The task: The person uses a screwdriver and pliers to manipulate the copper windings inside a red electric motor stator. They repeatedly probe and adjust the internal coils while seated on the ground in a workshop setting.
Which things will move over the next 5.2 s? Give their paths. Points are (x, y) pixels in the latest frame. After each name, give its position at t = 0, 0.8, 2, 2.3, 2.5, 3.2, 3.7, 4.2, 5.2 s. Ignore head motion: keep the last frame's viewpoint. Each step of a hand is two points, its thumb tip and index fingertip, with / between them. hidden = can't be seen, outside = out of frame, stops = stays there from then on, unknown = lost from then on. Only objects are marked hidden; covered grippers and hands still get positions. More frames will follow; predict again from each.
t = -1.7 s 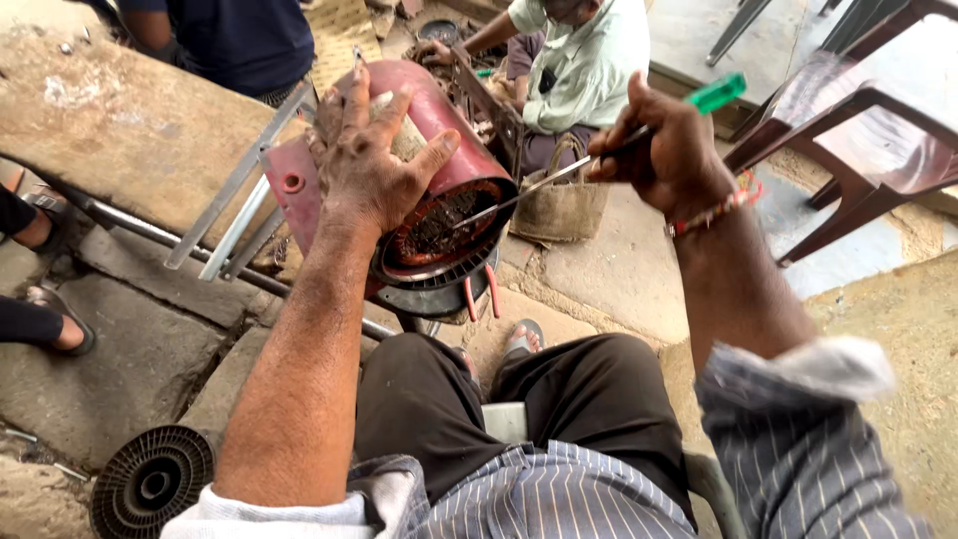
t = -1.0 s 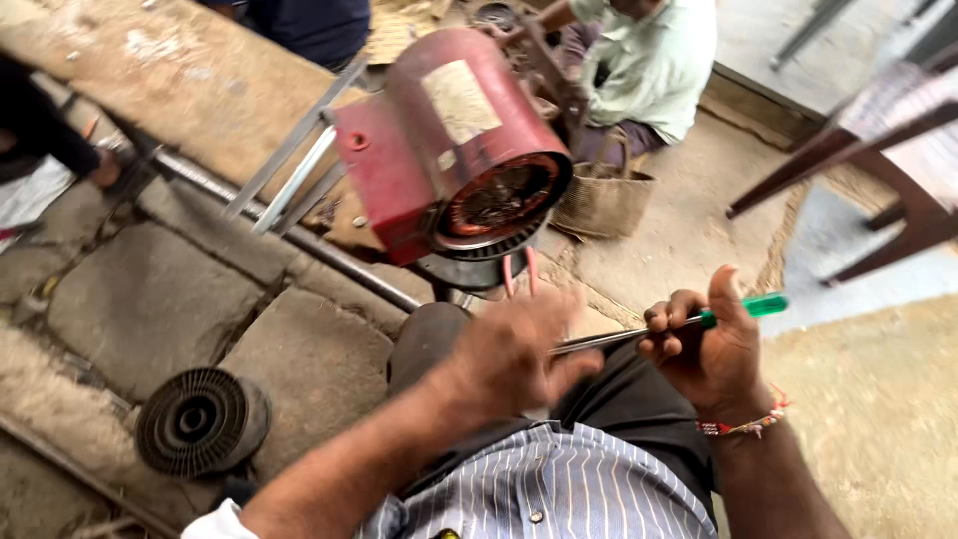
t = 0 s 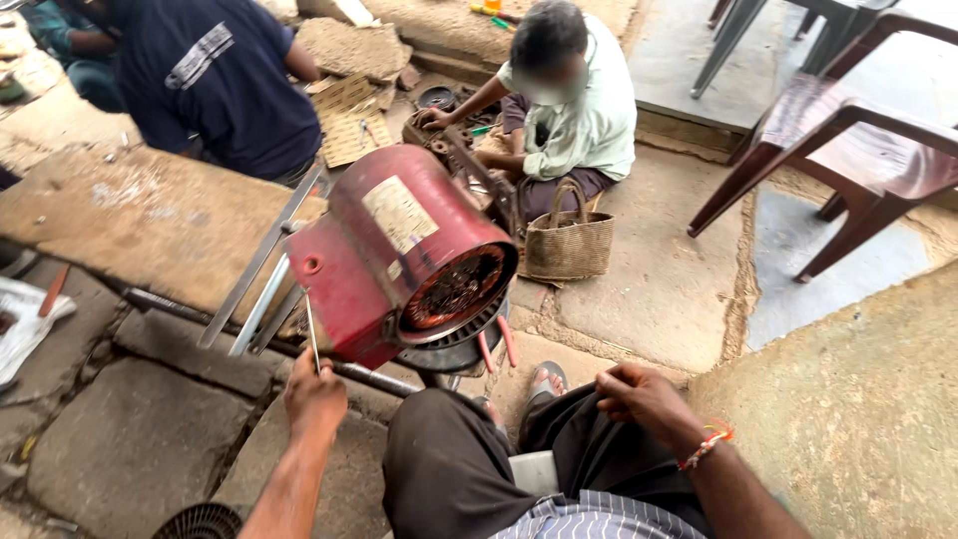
red-handled pliers: (494, 338) (494, 338) (513, 358) (527, 381) (509, 337) (501, 296) (493, 302) (487, 303) (476, 297)
left hand: (325, 370)/(323, 356) (246, 237)/(225, 234) (453, 195)/(424, 171) stops
right hand: (603, 377)/(597, 386) (566, 387)/(575, 388) (538, 389)/(511, 363) (576, 426)/(529, 378) (544, 345)/(494, 341) (536, 278)/(504, 297) (500, 341)/(493, 334) (504, 356)/(508, 333) (484, 344)/(491, 341)

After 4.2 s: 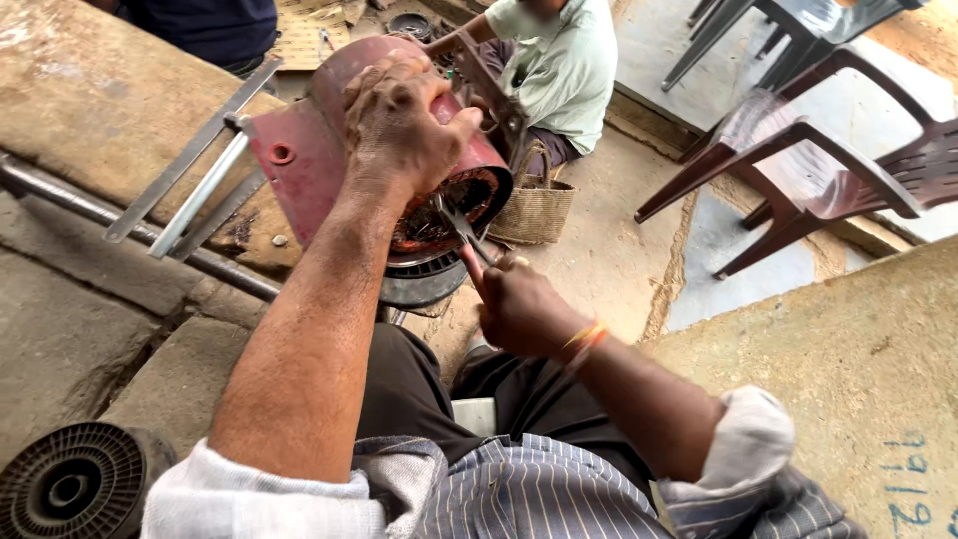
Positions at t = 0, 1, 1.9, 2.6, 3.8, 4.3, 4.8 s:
red-handled pliers: (472, 252) (464, 242) (463, 269) (486, 255) (451, 267) (459, 271) (450, 262)
right hand: (483, 307)/(488, 285) (467, 291)/(472, 290) (484, 328)/(499, 331) (513, 320)/(500, 288) (458, 316)/(468, 264) (460, 318)/(480, 290) (465, 316)/(481, 305)

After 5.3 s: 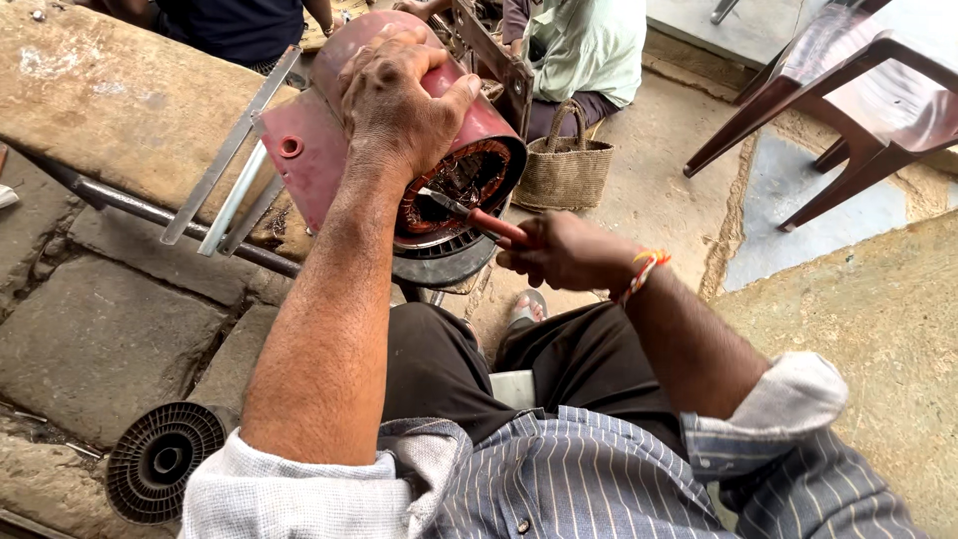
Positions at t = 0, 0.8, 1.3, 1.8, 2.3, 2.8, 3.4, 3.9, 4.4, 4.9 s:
red-handled pliers: (479, 219) (471, 225) (476, 231) (478, 221) (470, 229) (482, 231) (454, 214) (454, 219) (478, 210) (451, 209)
right hand: (506, 258)/(522, 266) (487, 271)/(512, 270) (487, 264)/(478, 271) (493, 246)/(479, 250) (486, 275)/(478, 232) (501, 251)/(480, 229) (480, 258)/(466, 214) (471, 262)/(453, 212) (485, 230)/(465, 188) (464, 250)/(473, 236)

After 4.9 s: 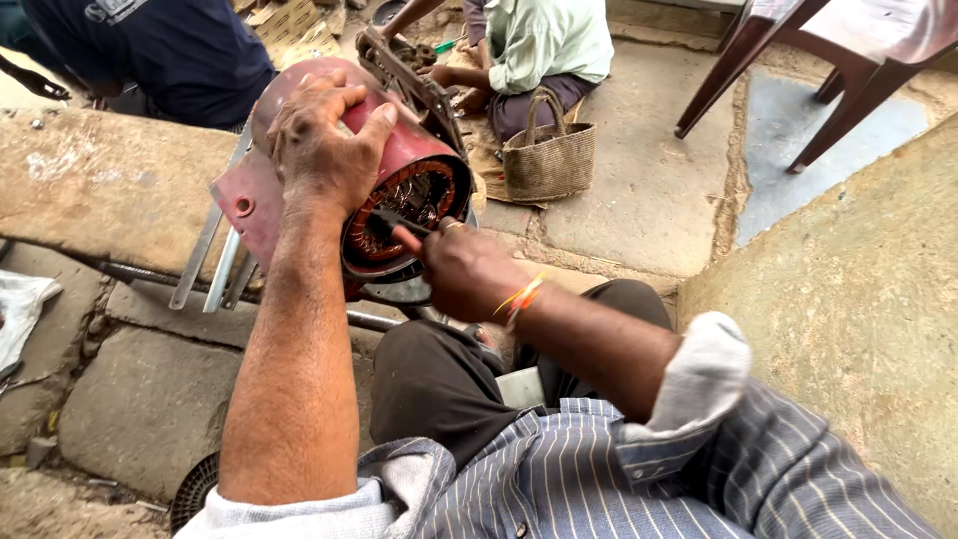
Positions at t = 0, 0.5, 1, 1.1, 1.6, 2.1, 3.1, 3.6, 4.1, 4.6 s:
red-handled pliers: (410, 235) (430, 221) (415, 241) (419, 233) (429, 233) (431, 228) (448, 252) (470, 246) (455, 231) (455, 227)
right hand: (430, 272)/(439, 257) (439, 234)/(421, 217) (448, 271)/(426, 246) (432, 273)/(447, 271) (442, 270)/(461, 269) (439, 262)/(447, 272) (463, 281)/(462, 297) (494, 256)/(484, 264) (455, 255)/(484, 278) (476, 277)/(499, 278)

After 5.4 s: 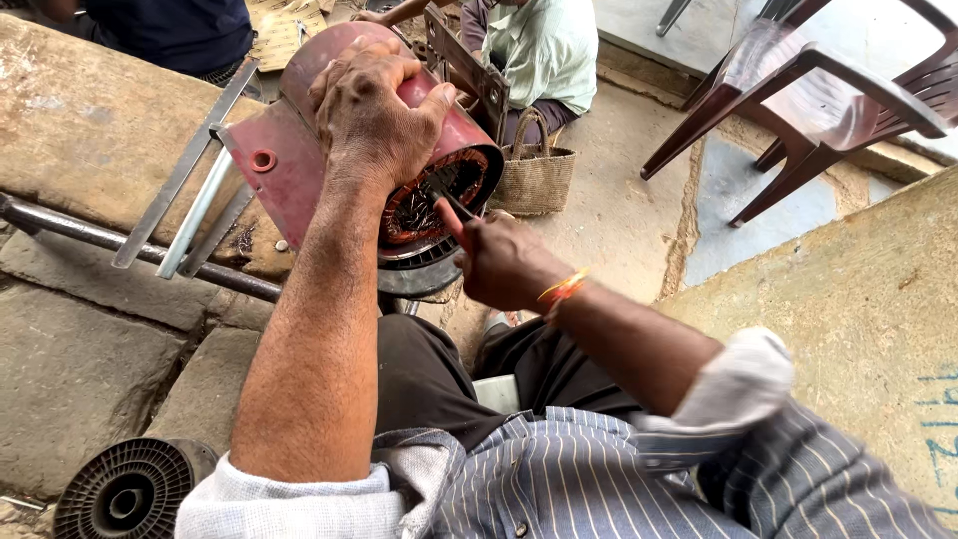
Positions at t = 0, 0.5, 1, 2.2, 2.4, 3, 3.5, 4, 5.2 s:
red-handled pliers: (454, 217) (461, 201) (452, 213) (451, 210) (462, 196) (469, 197) (462, 187) (471, 195) (428, 207)
right hand: (463, 257)/(457, 201) (472, 205)/(454, 193) (450, 248)/(477, 251) (446, 251)/(470, 255) (455, 207)/(454, 230) (464, 198)/(467, 223) (445, 187)/(454, 213) (463, 209)/(486, 243) (420, 219)/(418, 242)

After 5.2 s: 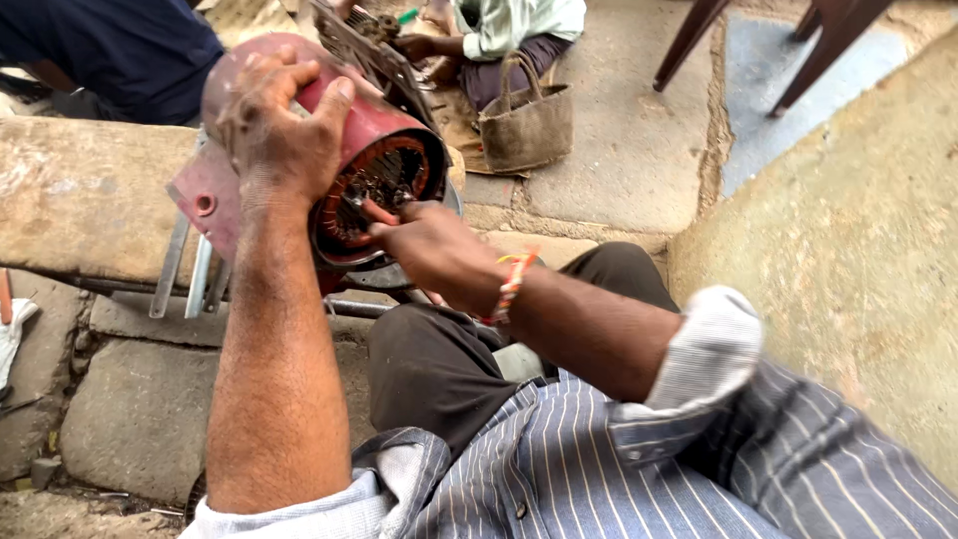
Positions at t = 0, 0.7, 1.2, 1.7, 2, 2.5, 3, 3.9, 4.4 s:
red-handled pliers: (380, 214) (387, 201) (386, 210) (397, 200) (383, 208) (392, 198) (403, 219) (468, 264) (470, 286)
left hand: (341, 95)/(315, 78) (342, 94)/(316, 79) (335, 94)/(312, 75) (332, 89)/(306, 76) (331, 93)/(307, 78) (337, 92)/(309, 76) (340, 100)/(312, 83) (356, 343)/(314, 333) (361, 307)/(344, 312)
right hand: (373, 230)/(383, 251) (397, 231)/(381, 202) (395, 240)/(419, 247) (392, 223)/(371, 200) (395, 241)/(422, 244) (401, 224)/(424, 243) (425, 226)/(398, 202) (506, 279)/(506, 299) (474, 306)/(475, 301)

